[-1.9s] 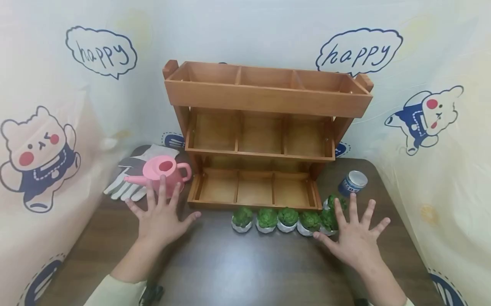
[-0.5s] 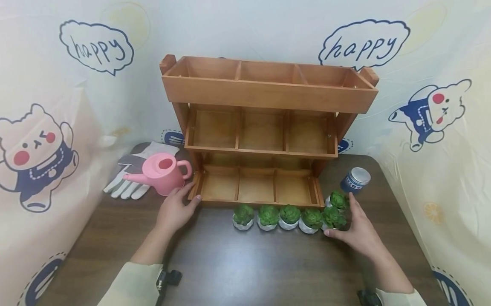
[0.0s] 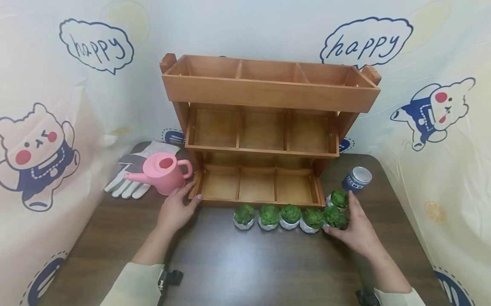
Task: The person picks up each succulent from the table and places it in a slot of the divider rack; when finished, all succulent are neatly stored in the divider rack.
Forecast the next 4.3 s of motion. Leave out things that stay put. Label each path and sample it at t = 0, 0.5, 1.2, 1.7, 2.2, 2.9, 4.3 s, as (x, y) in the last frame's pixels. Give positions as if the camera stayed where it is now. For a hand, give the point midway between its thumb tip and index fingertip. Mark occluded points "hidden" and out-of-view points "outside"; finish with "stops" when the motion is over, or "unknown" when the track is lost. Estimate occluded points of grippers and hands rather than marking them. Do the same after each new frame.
green succulent in white pot: (335, 219) (335, 218) (334, 206) (330, 203) (321, 196) (302, 190) (290, 192)
right hand: (331, 209) (330, 210) (326, 210) (324, 205) (315, 197) (295, 192) (282, 192)

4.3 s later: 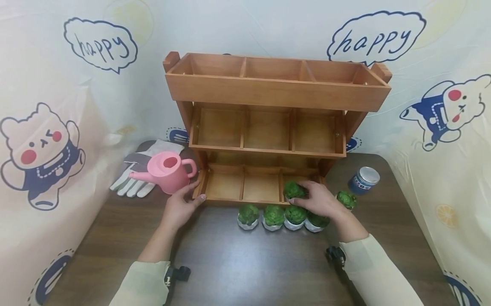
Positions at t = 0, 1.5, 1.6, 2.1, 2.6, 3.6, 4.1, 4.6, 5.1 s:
right hand: (287, 192) (309, 191) (311, 191) (321, 193) (329, 194) (337, 198) stops

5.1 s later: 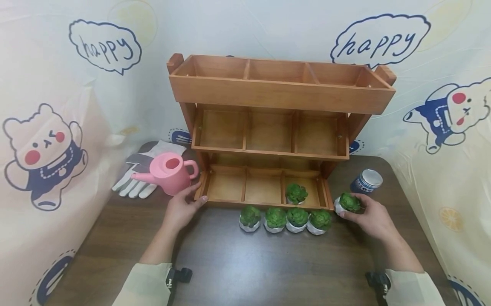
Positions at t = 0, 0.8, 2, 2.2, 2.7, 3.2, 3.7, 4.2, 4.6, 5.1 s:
green succulent in white pot: (348, 204) (345, 197) (325, 190) (321, 189) (309, 188) (299, 189) (288, 190) (281, 189) (272, 192) (265, 191)
right hand: (338, 204) (338, 196) (319, 189) (316, 188) (302, 189) (292, 189) (280, 190) (272, 190) (264, 191) (256, 191)

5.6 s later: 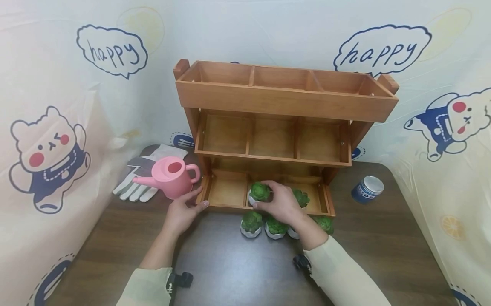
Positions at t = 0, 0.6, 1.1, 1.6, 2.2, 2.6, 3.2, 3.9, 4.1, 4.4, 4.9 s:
right hand: (251, 194) (248, 196) (250, 198) (255, 197) (264, 196) (269, 197) (280, 201) (296, 205) (301, 208) (308, 212) (318, 216)

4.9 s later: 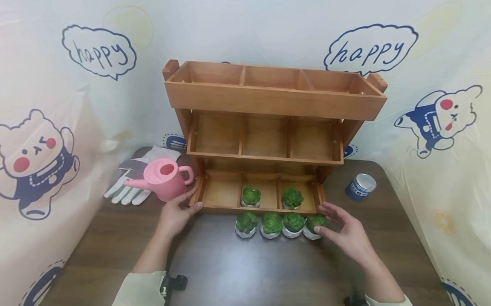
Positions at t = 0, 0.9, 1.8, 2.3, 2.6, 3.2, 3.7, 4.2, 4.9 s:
green succulent in white pot: (314, 227) (316, 225) (317, 227) (317, 223) (318, 220) (316, 211) (307, 207) (291, 201) (270, 201)
right hand: (312, 215) (311, 225) (309, 226) (311, 224) (313, 220) (312, 213) (302, 208) (287, 204) (267, 202)

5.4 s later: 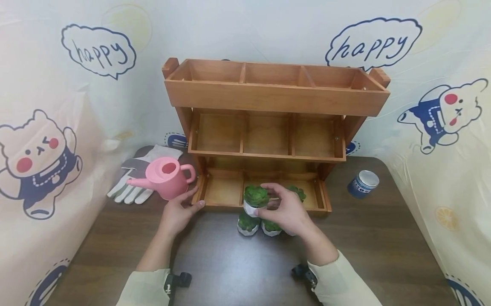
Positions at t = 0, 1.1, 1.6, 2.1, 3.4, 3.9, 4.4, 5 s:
green succulent in white pot: (255, 201) (225, 199) (218, 195) (214, 191) stops
right hand: (250, 200) (218, 198) (211, 194) (208, 190) (205, 192) (208, 192) (214, 191) (224, 193)

